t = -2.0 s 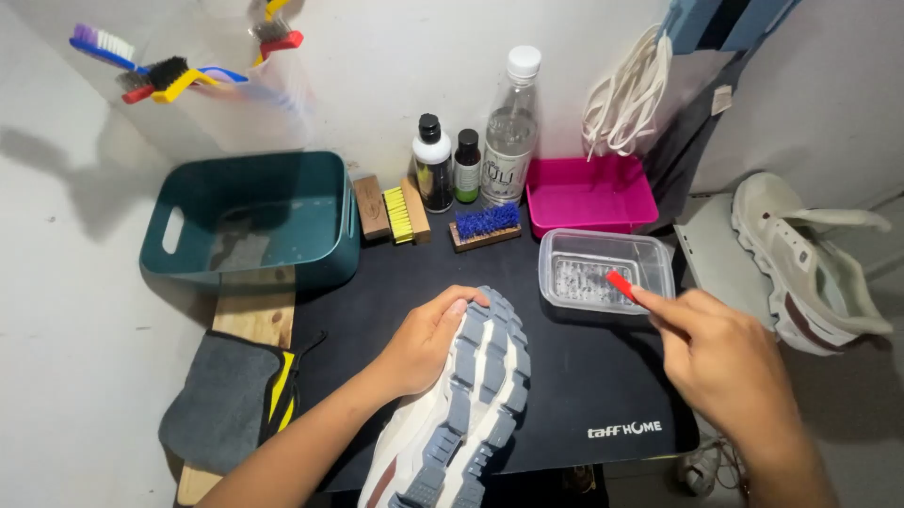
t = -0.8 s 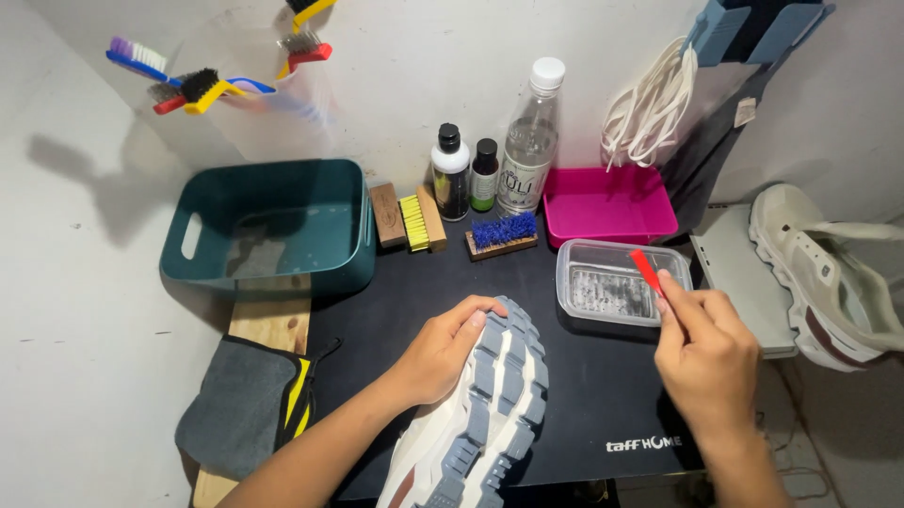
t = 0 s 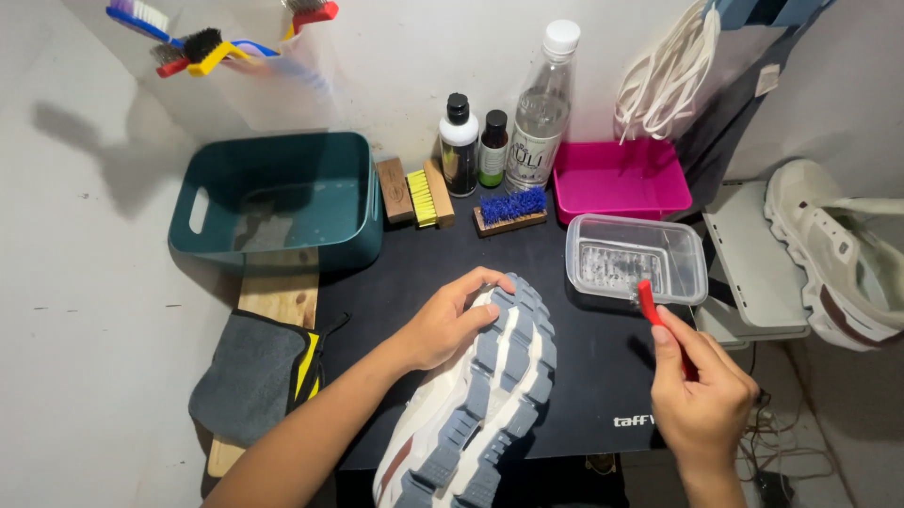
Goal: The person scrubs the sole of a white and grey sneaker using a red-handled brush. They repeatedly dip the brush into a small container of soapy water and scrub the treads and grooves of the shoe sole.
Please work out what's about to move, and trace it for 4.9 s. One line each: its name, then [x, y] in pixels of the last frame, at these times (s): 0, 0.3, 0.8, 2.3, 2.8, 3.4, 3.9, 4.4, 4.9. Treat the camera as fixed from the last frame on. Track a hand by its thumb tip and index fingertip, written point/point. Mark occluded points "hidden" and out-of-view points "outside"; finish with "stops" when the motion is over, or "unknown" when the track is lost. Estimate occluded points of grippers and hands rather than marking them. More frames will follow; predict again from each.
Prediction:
white and grey sneaker: [470, 399] [450, 406] [458, 403] [461, 397] stops
red-handled brush: [660, 323] [652, 338] [615, 369] [598, 364] [604, 358] [602, 380] [607, 368] [618, 358] [624, 368]
left hand: [495, 308]/[511, 296] [495, 319]/[517, 313] [509, 342]/[524, 320] [512, 344]/[526, 326] stops
right hand: [664, 328]/[662, 310] [655, 338]/[651, 346] [582, 351]/[610, 390] [554, 352]/[583, 386] [563, 341]/[588, 376] [561, 364]/[588, 400] [566, 350]/[592, 385] [583, 338]/[603, 374] [593, 348]/[614, 385]

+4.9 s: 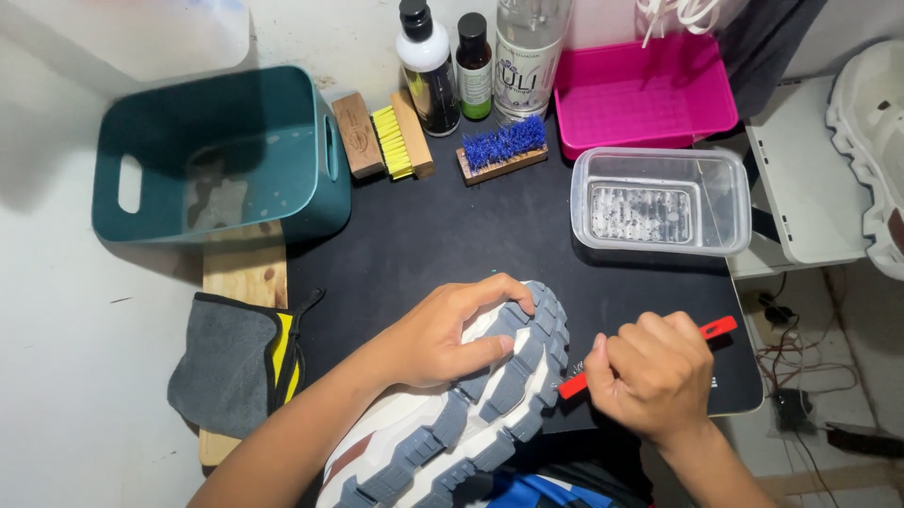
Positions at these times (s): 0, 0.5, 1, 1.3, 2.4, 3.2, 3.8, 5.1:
red-handled brush: [646, 357] [623, 369] [617, 366] [621, 373] [697, 197] [695, 203] [705, 254] [624, 324]
left hand: [507, 344]/[525, 317] [508, 347]/[527, 320] [506, 345]/[524, 317] [507, 344]/[525, 317] [489, 295]/[522, 313] [491, 299]/[522, 313] [501, 314]/[522, 313] [504, 350]/[530, 325]
right hand: [607, 332]/[632, 379] [576, 347]/[608, 391] [570, 342]/[601, 391] [577, 345]/[607, 391] [657, 194]/[668, 193] [653, 204]/[659, 193] [719, 260]/[710, 244] [583, 306]/[608, 347]

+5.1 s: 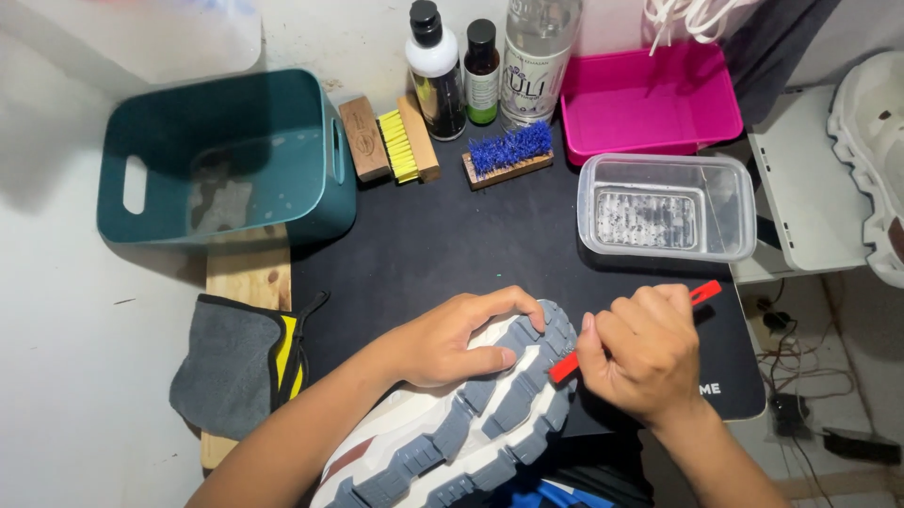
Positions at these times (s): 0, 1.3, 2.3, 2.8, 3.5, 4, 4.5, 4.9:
red-handled brush: [633, 332] [609, 347] [623, 357] [629, 332] [611, 370] [614, 365] [628, 369] [584, 395]
right hand: [592, 313]/[616, 354] [563, 329]/[593, 369] [582, 332]/[609, 380] [582, 315]/[607, 354] [570, 346]/[602, 395] [569, 339]/[598, 389] [631, 376]/[616, 359] [630, 433]/[563, 370]

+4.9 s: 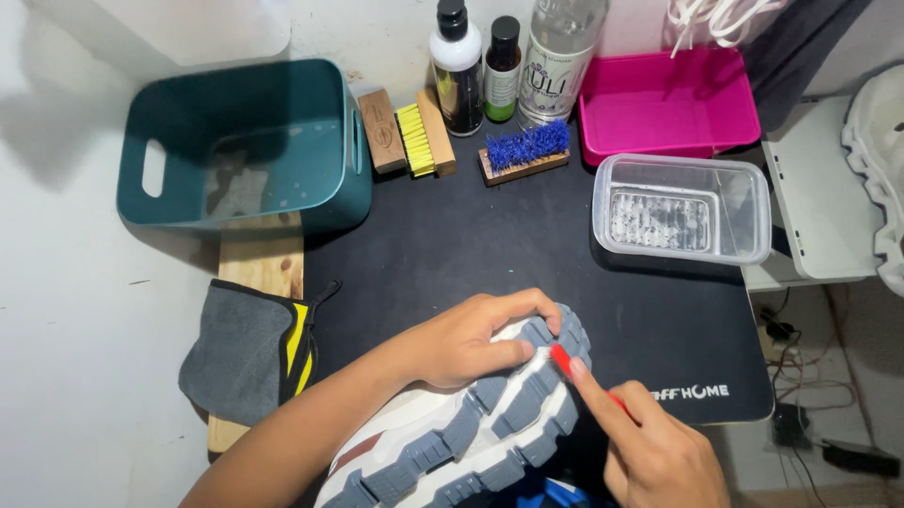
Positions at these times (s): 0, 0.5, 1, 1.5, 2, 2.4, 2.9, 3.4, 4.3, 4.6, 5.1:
white and grey sneaker: [460, 421] [463, 423] [463, 422] [464, 422] [462, 423] [464, 416] [477, 405] [485, 395] [481, 392] [474, 407] [461, 420]
red-handled brush: [596, 389] [593, 394] [602, 418] [595, 414] [572, 399] [679, 383] [685, 379] [674, 371] [674, 367] [677, 366] [596, 410]
left hand: [529, 350]/[552, 335] [525, 343]/[553, 330] [527, 346]/[557, 332] [530, 343]/[557, 334] [529, 340]/[556, 331] [527, 338]/[557, 328] [532, 342]/[564, 327] [531, 337]/[564, 322] [535, 330]/[564, 320] [532, 329]/[561, 319] [529, 337]/[559, 327]
right hand: [640, 428]/[577, 363] [637, 444]/[576, 365] [669, 471]/[587, 383] [649, 468]/[583, 377] [617, 447]/[559, 370] [688, 377]/[685, 364] [698, 394]/[695, 366] [693, 385]/[684, 356] [695, 383]/[683, 352] [698, 366]/[683, 348] [653, 452]/[589, 381]

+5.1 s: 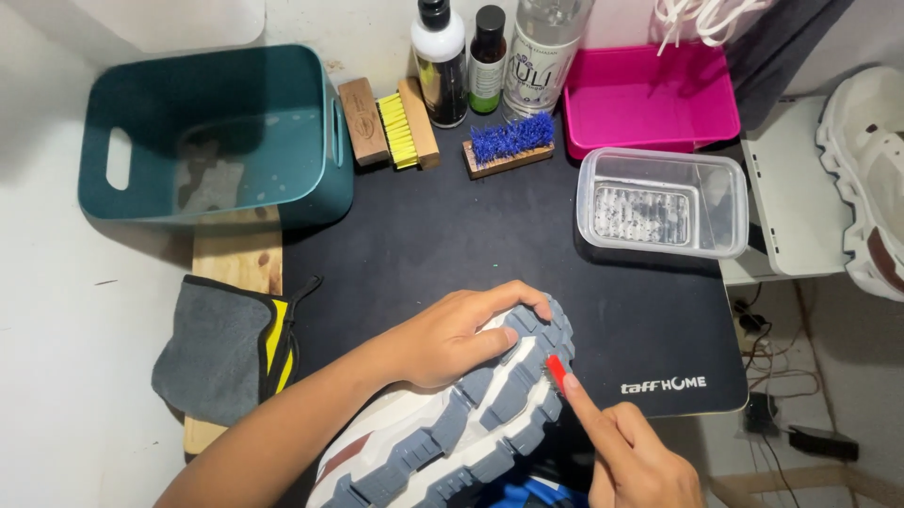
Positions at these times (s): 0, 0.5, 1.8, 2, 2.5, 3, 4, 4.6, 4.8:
white and grey sneaker: [445, 415] [437, 432] [444, 439] [446, 439] [447, 436] [451, 434] [478, 392] [479, 382] [470, 392]
red-handled brush: [579, 402] [572, 385] [567, 429] [557, 396] [575, 411] [573, 400] [715, 209] [652, 216] [685, 205]
left hand: [513, 331]/[543, 321] [507, 344]/[542, 331] [510, 345]/[546, 328] [510, 344]/[544, 326] [513, 342]/[545, 326] [512, 343]/[552, 320] [527, 309]/[555, 297] [520, 297]/[553, 301] [513, 291]/[551, 301]
right hand: [633, 442]/[572, 373] [604, 437]/[560, 360] [610, 489]/[563, 397] [587, 450]/[547, 371] [608, 463]/[569, 381] [602, 448]/[566, 372] [744, 231]/[701, 186] [671, 221]/[628, 201] [710, 230]/[672, 193]

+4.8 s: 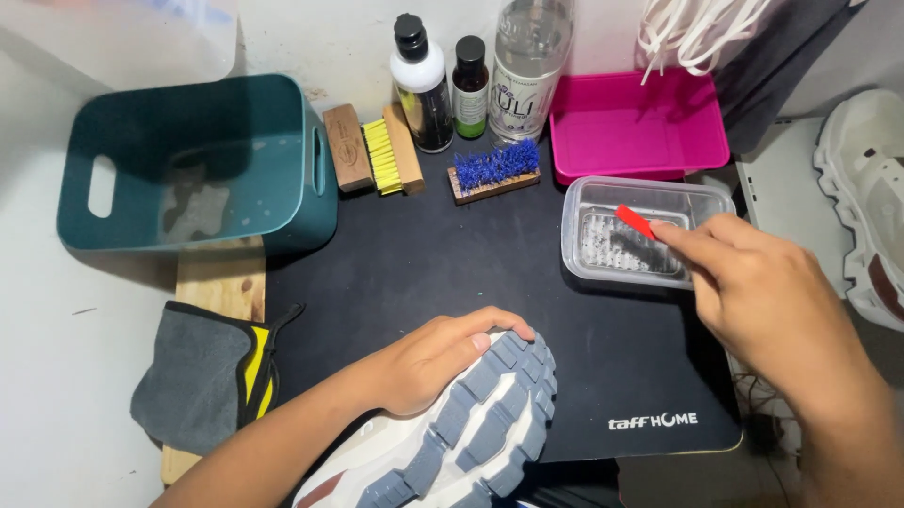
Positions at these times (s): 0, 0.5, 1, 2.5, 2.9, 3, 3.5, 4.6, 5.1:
white and grey sneaker: [441, 439] [421, 465] [405, 476] [414, 471] [418, 474] [421, 473] [414, 478] [421, 472] [425, 472]
red-handled brush: [670, 240] [646, 333] [521, 401] [516, 412] [508, 416] [522, 450] [497, 417] [521, 422] [517, 415]
left hand: [486, 333]/[529, 340] [483, 348]/[527, 354] stops
right hand: [695, 267]/[656, 228] [675, 361]/[638, 318] [556, 448]/[506, 388] [558, 455]/[505, 393] [559, 474]/[499, 403] [556, 499]/[508, 425] [549, 487]/[491, 400] [571, 480]/[511, 403] [564, 460]/[505, 397]

